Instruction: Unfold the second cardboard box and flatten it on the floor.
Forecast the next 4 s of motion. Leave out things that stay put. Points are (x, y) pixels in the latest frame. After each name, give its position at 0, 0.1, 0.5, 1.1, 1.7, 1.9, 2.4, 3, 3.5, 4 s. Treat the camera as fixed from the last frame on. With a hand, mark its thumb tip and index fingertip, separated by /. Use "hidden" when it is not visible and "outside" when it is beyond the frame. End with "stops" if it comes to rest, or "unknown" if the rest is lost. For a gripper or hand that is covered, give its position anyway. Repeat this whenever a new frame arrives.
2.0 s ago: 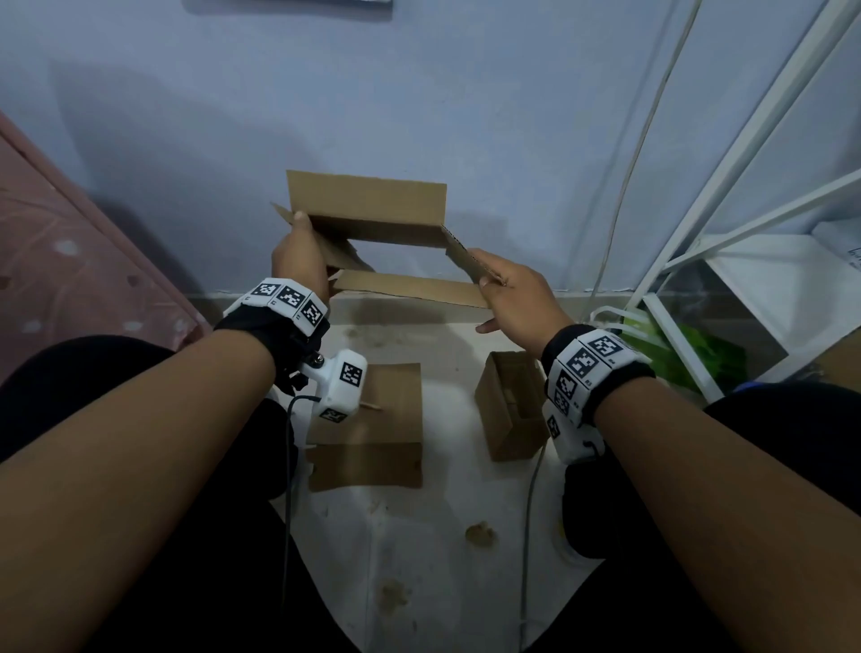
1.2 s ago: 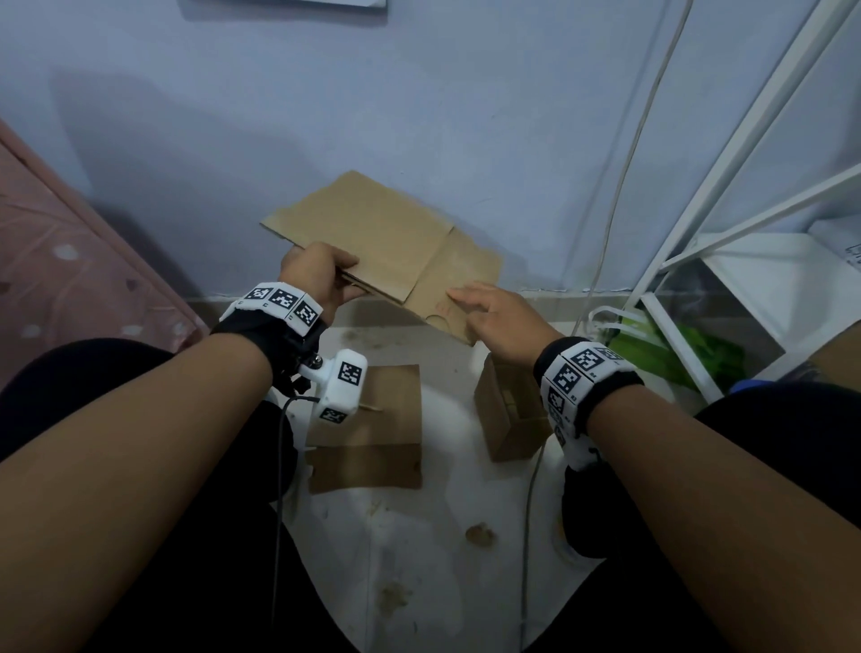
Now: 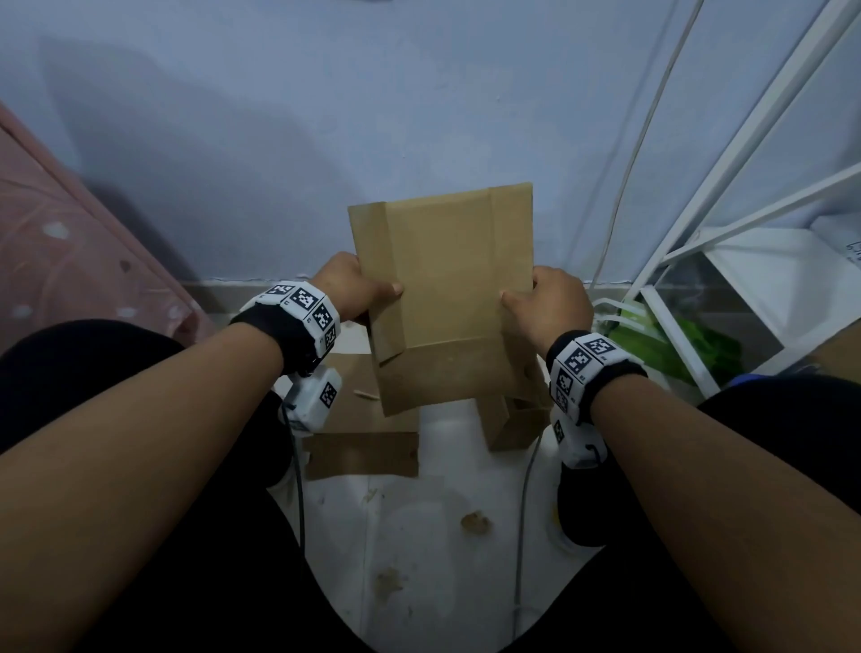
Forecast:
wide brown cardboard box: (448, 294) (452, 285) (437, 255) (437, 265) (430, 245) (433, 249) (391, 271) (330, 329) (309, 352) (318, 362)
flattened brown cardboard box: (365, 415) (365, 415) (365, 415) (365, 415) (365, 415) (365, 415) (365, 415) (373, 418) (380, 414) (383, 416)
left hand: (400, 287)/(390, 283) (389, 298)/(389, 292) (363, 280)/(376, 273) (383, 259)/(340, 227) (374, 276)/(369, 267) (379, 280)/(377, 270) (354, 300)/(339, 287) (300, 359)/(289, 366) (291, 380)/(285, 384) (302, 384)/(293, 394)
right hand: (508, 291)/(518, 302) (513, 285)/(519, 296) (531, 269)/(509, 259) (511, 294)/(514, 271) (497, 305)/(495, 284) (507, 300)/(496, 278) (467, 305)/(464, 280) (370, 407)/(362, 398) (378, 415)/(373, 396) (373, 412)/(383, 411)

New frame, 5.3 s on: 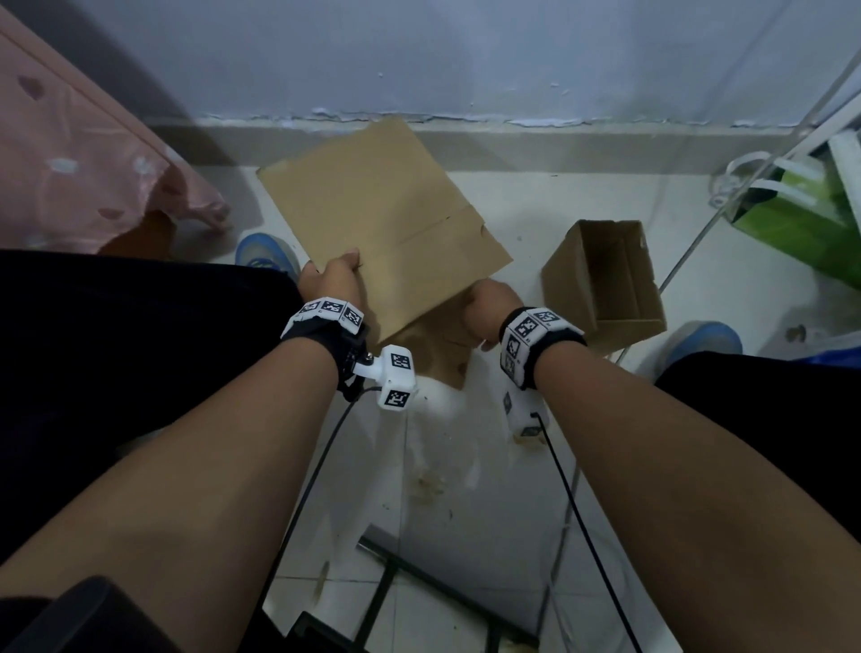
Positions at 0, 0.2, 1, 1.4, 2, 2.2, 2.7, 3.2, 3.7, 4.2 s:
wide brown cardboard box: (385, 226) (388, 238) (427, 281) (433, 294) (411, 180) (417, 215) (458, 267) (451, 266) (450, 285) (438, 292)
flattened brown cardboard box: (430, 337) (433, 337) (429, 300) (431, 309) (422, 183) (424, 217) (457, 271) (450, 269) (449, 286) (436, 295)
left hand: (353, 251)/(310, 265) (358, 254)/(323, 260) (391, 307)/(344, 286) (393, 327)/(374, 326) (449, 212)/(432, 205) (408, 242)/(400, 238) (411, 276)/(408, 270) (401, 232)/(389, 247) (410, 242)/(391, 253) (405, 300)/(400, 266)
right hand: (475, 309)/(472, 314) (506, 279)/(492, 286) (466, 341)/(480, 337) (466, 344)/(485, 336) (433, 275)/(431, 257) (460, 246)/(479, 216) (496, 277)/(504, 272) (497, 263)/(501, 260) (495, 261)/(501, 279) (482, 280)/(513, 247)

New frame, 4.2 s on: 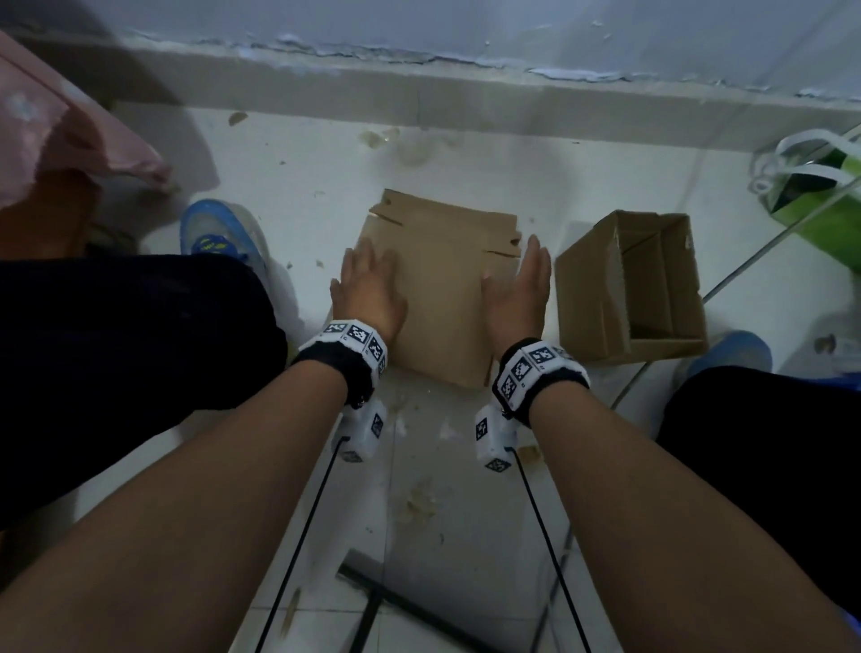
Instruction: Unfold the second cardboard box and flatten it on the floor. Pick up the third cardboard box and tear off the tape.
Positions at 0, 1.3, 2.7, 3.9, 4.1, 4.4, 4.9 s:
flattened brown cardboard box: (436, 296) (431, 286) (445, 365) stops
small narrow taped cardboard box: (630, 287) (630, 287) (630, 287) hidden hidden outside outside
left hand: (396, 296)/(391, 252) (423, 345)/(415, 293) (599, 333)/(612, 281) unknown
right hand: (491, 276)/(530, 237) (453, 326)/(464, 288) (624, 334)/(651, 311) unknown

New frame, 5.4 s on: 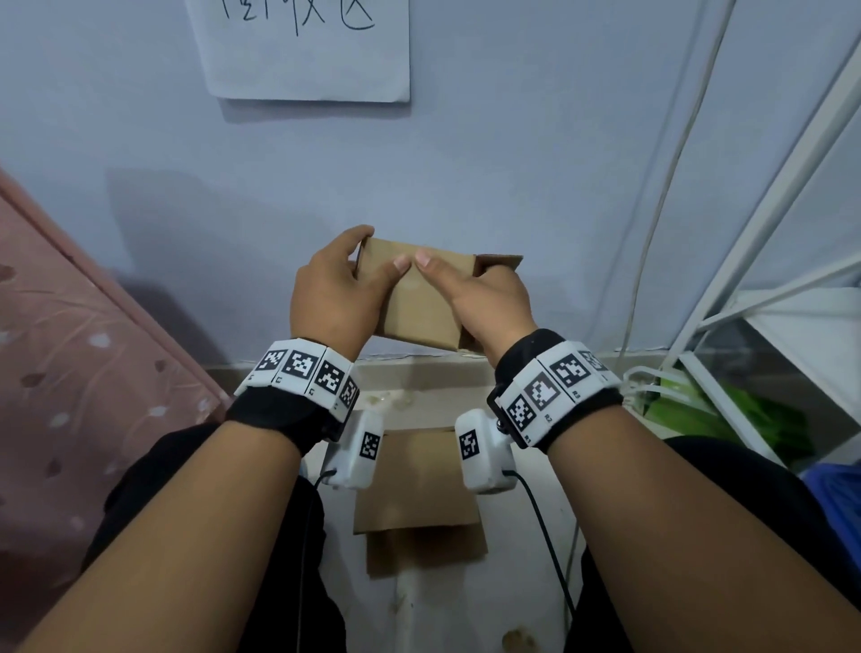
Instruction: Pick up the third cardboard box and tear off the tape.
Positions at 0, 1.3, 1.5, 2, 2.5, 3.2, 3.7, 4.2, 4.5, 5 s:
small narrow taped cardboard box: (430, 294) (437, 298) (436, 301) (471, 278) (496, 272) (496, 296) (488, 297) stops
left hand: (405, 250)/(373, 228) (381, 223)/(411, 270) (385, 252)/(402, 281) (414, 253)/(418, 264) (416, 268)/(426, 248) (452, 291)/(439, 279) (416, 272)/(418, 314) (426, 269)/(415, 316) (434, 264)/(423, 310) (423, 265)/(415, 318)
right hand: (417, 250)/(435, 279) (436, 270)/(436, 270) (436, 269)/(457, 264) (481, 249)/(495, 253) (527, 247)/(532, 248) (510, 275)/(518, 276) (500, 275)/(516, 280) (498, 279)/(512, 286) stops

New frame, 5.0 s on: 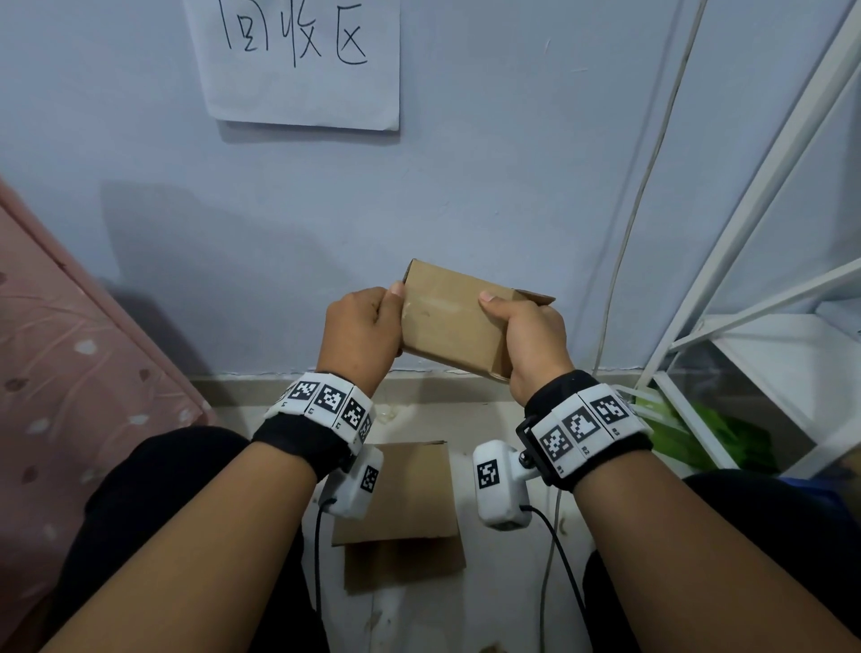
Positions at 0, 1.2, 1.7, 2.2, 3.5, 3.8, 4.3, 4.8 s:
left hand: (405, 282)/(396, 331) (405, 323)/(417, 328) (409, 336)/(396, 350) (411, 324)/(391, 346) (387, 335)/(383, 346) (393, 326)/(385, 351) (388, 327)/(388, 354) (397, 314)/(394, 333)
right hand: (481, 300)/(495, 304) (480, 295)/(504, 298) (472, 301)/(498, 302) (470, 300)/(494, 304) stops

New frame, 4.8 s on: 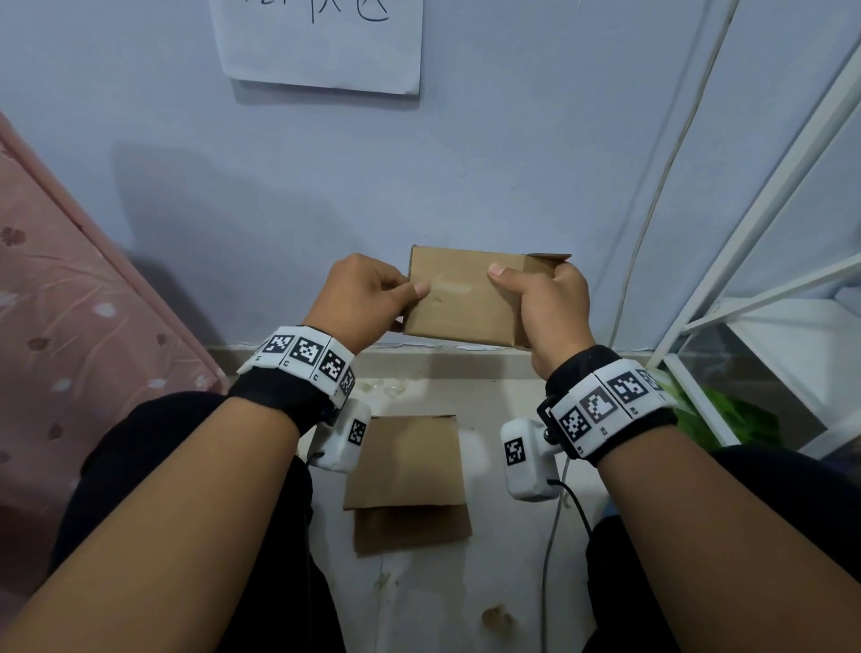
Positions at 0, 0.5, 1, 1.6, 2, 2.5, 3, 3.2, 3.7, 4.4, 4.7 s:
small narrow taped cardboard box: (479, 296) (492, 292) (497, 291) (493, 288) (468, 373) (472, 351) (470, 341) (471, 343) (484, 341) (484, 345) (491, 342)
left hand: (418, 283)/(415, 303) (417, 280)/(420, 300) (410, 288)/(435, 292) (412, 266)/(425, 277) (436, 302)/(442, 315) (408, 325)/(429, 326) (409, 297)/(421, 301) (428, 301)/(427, 306) (428, 311)/(433, 320) (447, 323)/(445, 305) (461, 316)/(457, 307)
right hand: (491, 266)/(518, 267) (501, 261)/(526, 264) (506, 261)/(531, 263) (521, 260)/(543, 276) (418, 358)/(468, 274) (445, 375)/(461, 285) (453, 366)/(474, 280) (457, 368)/(476, 282) (456, 369)/(476, 282) (467, 384)/(479, 295) (471, 384)/(482, 295)

